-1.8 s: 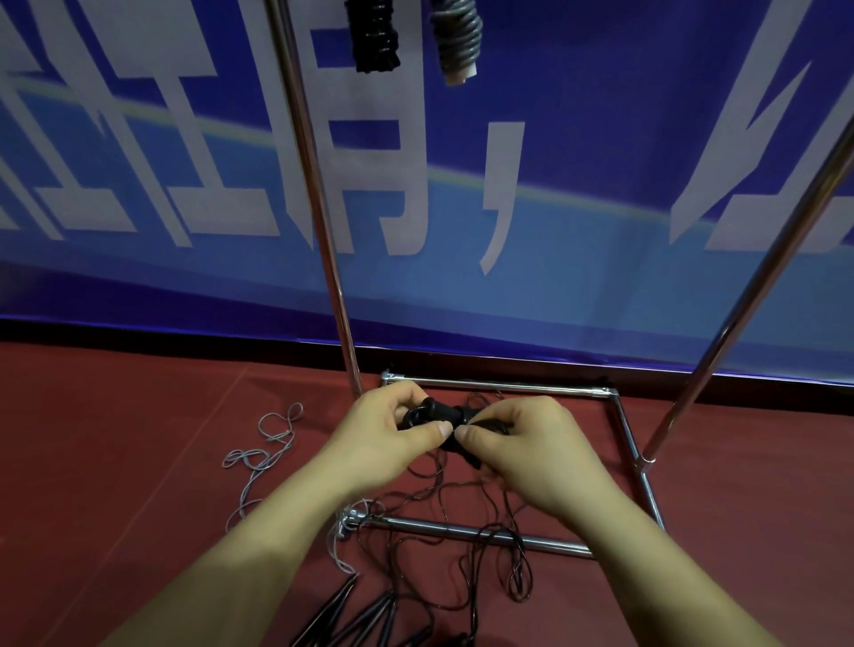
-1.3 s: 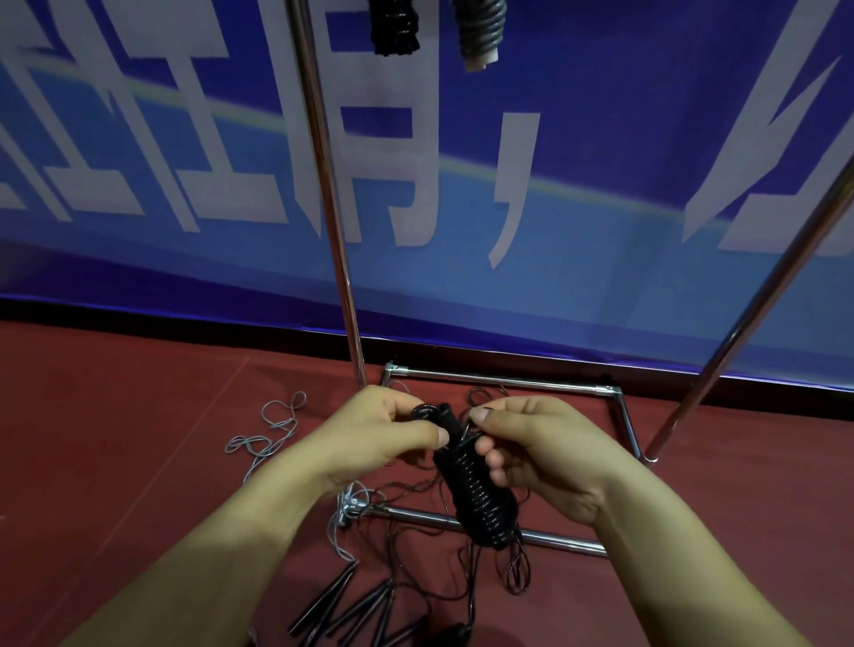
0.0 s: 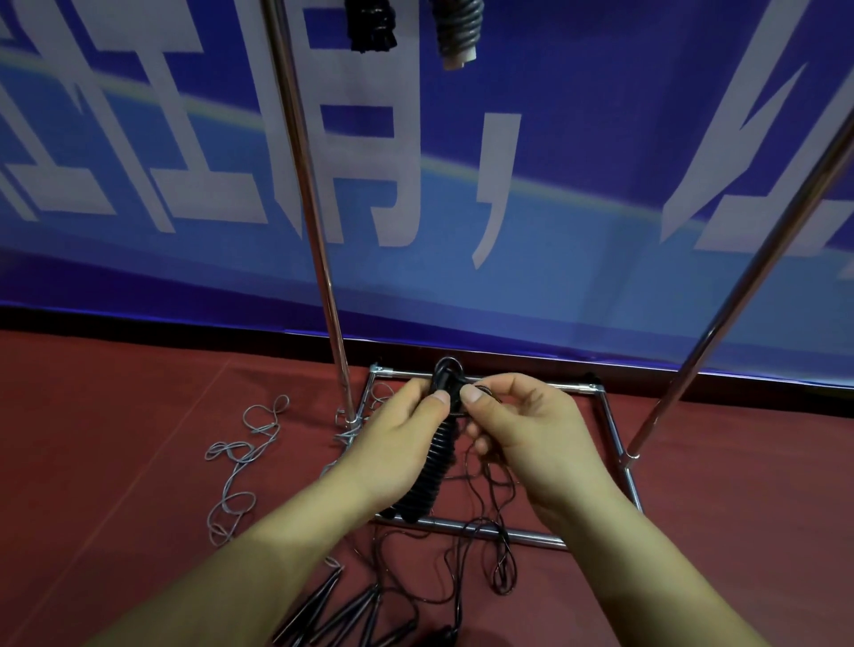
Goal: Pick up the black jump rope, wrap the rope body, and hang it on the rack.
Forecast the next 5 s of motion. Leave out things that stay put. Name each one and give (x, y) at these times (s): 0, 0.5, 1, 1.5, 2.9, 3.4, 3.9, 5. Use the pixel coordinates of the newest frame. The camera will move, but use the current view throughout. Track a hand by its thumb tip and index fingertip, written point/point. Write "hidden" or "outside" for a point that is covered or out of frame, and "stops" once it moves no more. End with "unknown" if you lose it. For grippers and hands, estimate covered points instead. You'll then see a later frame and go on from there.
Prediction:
coiled black jump rope: (430, 454) (444, 449) (448, 437) (455, 447) (459, 429) (445, 448) (443, 419) (452, 439)
left hand: (453, 386)/(465, 397) (456, 393)/(462, 415) (448, 396)/(460, 410) (455, 410)/(460, 436) (456, 413)/(472, 420) (451, 393)/(476, 390) (458, 406)/(468, 399) (446, 398)/(467, 384)
right hand: (465, 387)/(462, 394) (479, 385)/(466, 384) (470, 388)/(459, 376) (466, 407)/(449, 384) (467, 406)/(478, 392) (466, 403)/(469, 377) (465, 394)/(473, 387) (468, 391)/(477, 388)

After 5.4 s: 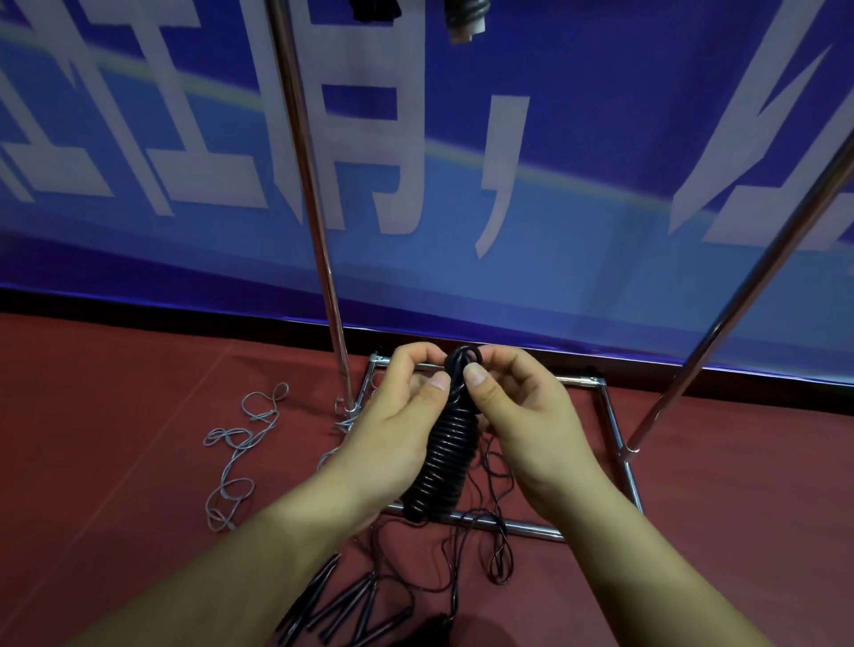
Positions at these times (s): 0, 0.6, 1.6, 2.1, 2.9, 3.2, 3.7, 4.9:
coiled black jump rope: (444, 443) (448, 454) (458, 482) hidden hidden hidden hidden hidden
left hand: (445, 374)/(458, 364) (443, 381)/(456, 378) (429, 342)/(447, 355) (618, 184)/(628, 217) outside outside outside (425, 590)/(420, 597)
right hand: (462, 370)/(464, 359) (457, 378)/(448, 375) (465, 375)/(455, 379) (692, 195)/(618, 261) outside outside outside (509, 605)/(508, 637)

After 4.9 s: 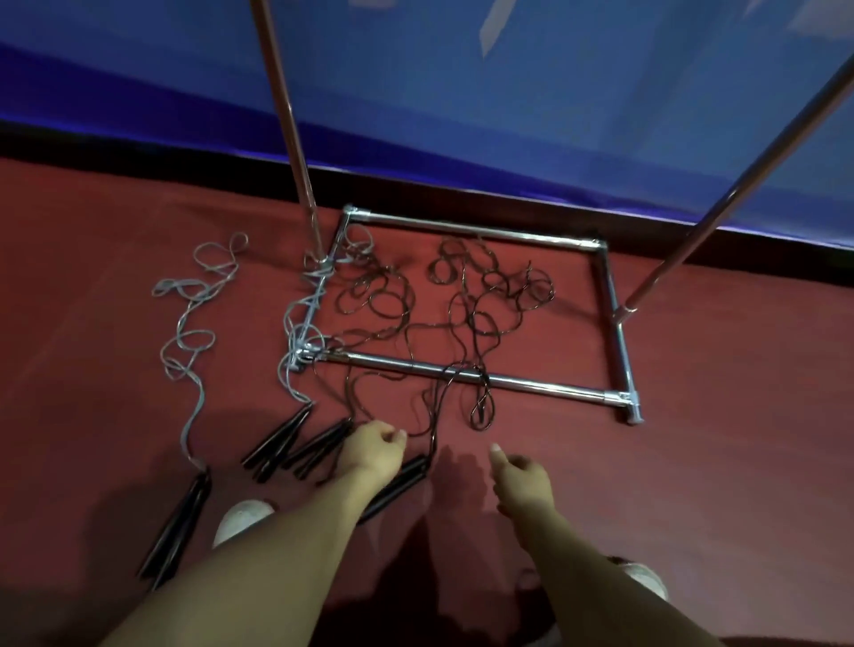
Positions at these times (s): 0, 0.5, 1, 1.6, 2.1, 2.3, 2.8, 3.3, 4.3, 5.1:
black jump rope with thick handles: (398, 486) (398, 486) (445, 483) (501, 324) (507, 247) (511, 138) (431, 167) (380, 168) (524, 274) (509, 237)
left hand: (403, 433)/(398, 440) (397, 502)/(388, 476) (455, 493)/(455, 487) (506, 336)/(524, 305) (479, 237)/(493, 195) (504, 154)/(521, 155) (461, 162)/(477, 180) (396, 190)/(393, 208) (527, 293)/(517, 300) (501, 250)/(485, 270)
right hand: (489, 445)/(486, 473) (454, 469)/(449, 490) (478, 457)/(474, 467) (567, 236)/(573, 313) (578, 200)/(566, 259) (580, 168)/(538, 206) (503, 254)/(488, 308) (550, 310)/(568, 310) (553, 201)/(573, 268) (567, 164)/(532, 243)

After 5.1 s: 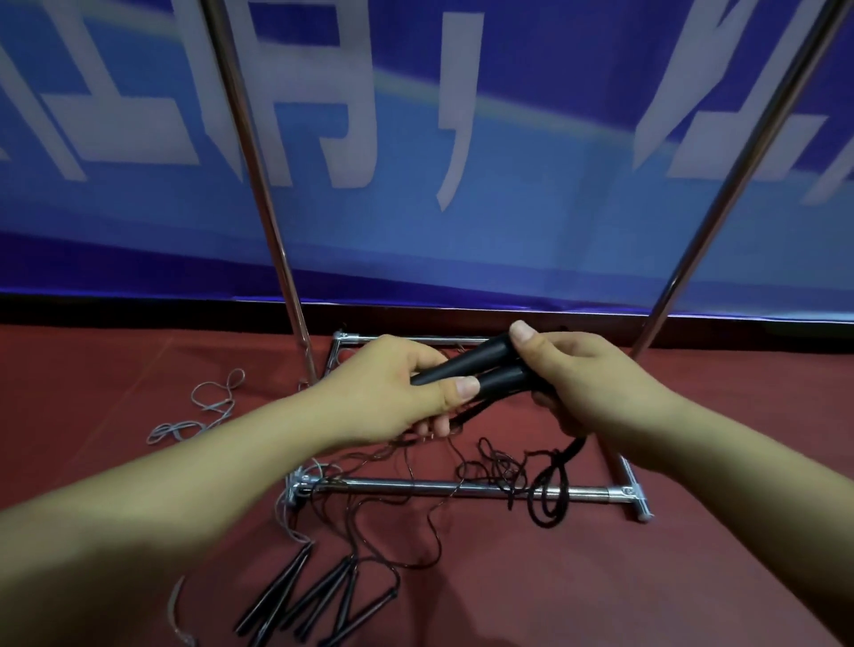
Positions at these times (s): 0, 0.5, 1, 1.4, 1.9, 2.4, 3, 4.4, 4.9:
black jump rope with thick handles: (480, 374) (450, 371) (386, 309) (393, 363) (422, 389) (431, 405) (446, 390) (415, 350) (415, 356)
left hand: (476, 382)/(466, 399) (438, 339)/(455, 387) (389, 327)/(386, 351) (393, 386)/(381, 395) (418, 398)/(404, 415) (437, 402)/(395, 429) (452, 379)/(434, 421) (417, 349)/(411, 375) (413, 367)/(405, 381)
right hand: (516, 313)/(502, 371) (511, 308)/(494, 353) (524, 411)/(539, 421) (555, 400)/(602, 410) (570, 324)/(562, 359) (563, 316)/(550, 353) (565, 321)/(576, 361) (514, 384)/(511, 403) (507, 419)/(508, 433)

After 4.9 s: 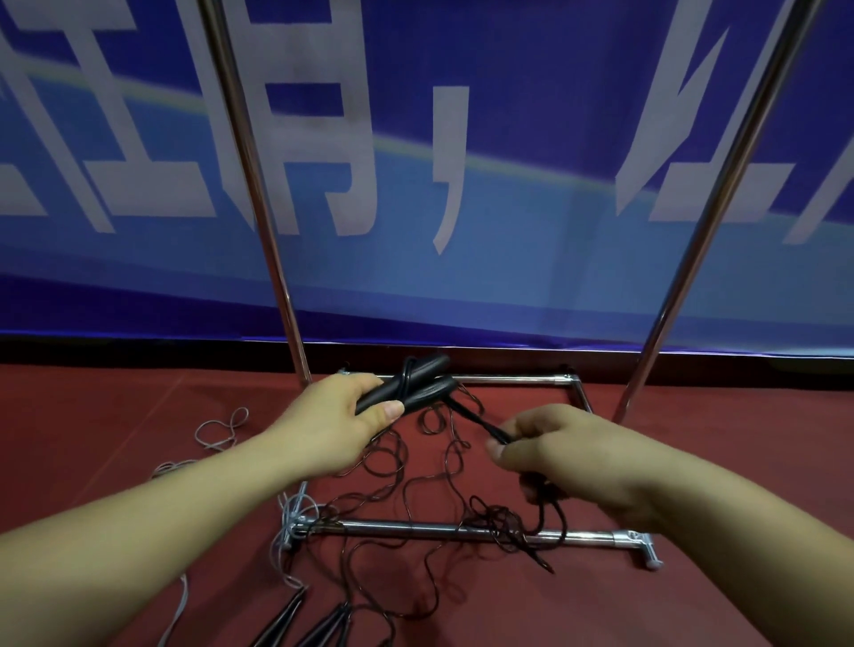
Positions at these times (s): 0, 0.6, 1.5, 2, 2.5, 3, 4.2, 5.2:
black jump rope with thick handles: (400, 391) (377, 399) (420, 466) (473, 494) (457, 380) (405, 366) (441, 484) (467, 403)
left hand: (400, 402)/(391, 415) (377, 406)/(364, 419) (413, 476)/(401, 477) (465, 510)/(463, 506) (459, 390)/(454, 414) (399, 378)/(400, 395) (432, 497)/(428, 484) (453, 418)/(470, 410)
right hand: (487, 452)/(489, 466) (513, 440)/(510, 458) (511, 373)/(502, 422) (517, 376)/(524, 409) (490, 392)/(506, 415) (474, 412)/(470, 435) (491, 418)/(497, 429) (493, 419)/(475, 419)

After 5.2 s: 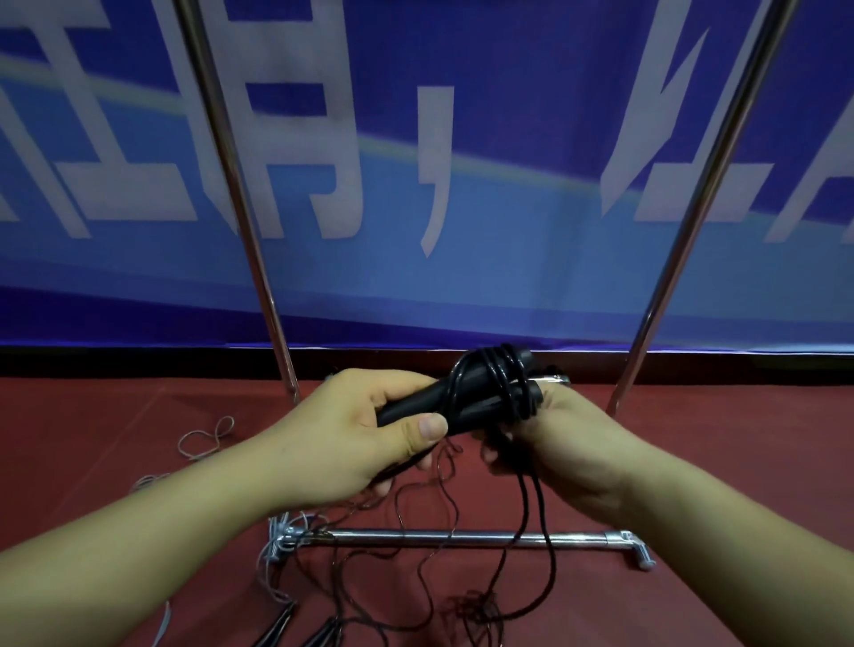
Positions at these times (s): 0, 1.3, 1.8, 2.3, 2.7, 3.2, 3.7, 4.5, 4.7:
black jump rope with thick handles: (456, 403) (386, 383) (422, 450) (464, 478) (470, 480) (460, 424) (380, 352) (441, 426) (454, 449)
left hand: (442, 419)/(459, 410) (381, 397)/(382, 395) (415, 458)/(404, 458) (453, 488)/(459, 480) (456, 486)/(447, 481) (439, 433)/(442, 446) (377, 357)/(388, 364) (438, 438)/(430, 444) (446, 463)/(435, 462)
right hand: (483, 419)/(464, 420) (459, 439)/(469, 462) (481, 407)/(485, 437) (489, 395)/(491, 406) (500, 367)/(498, 380) (483, 403)/(470, 397) (431, 418)/(438, 440) (477, 415)/(501, 415) (467, 419)/(498, 422)

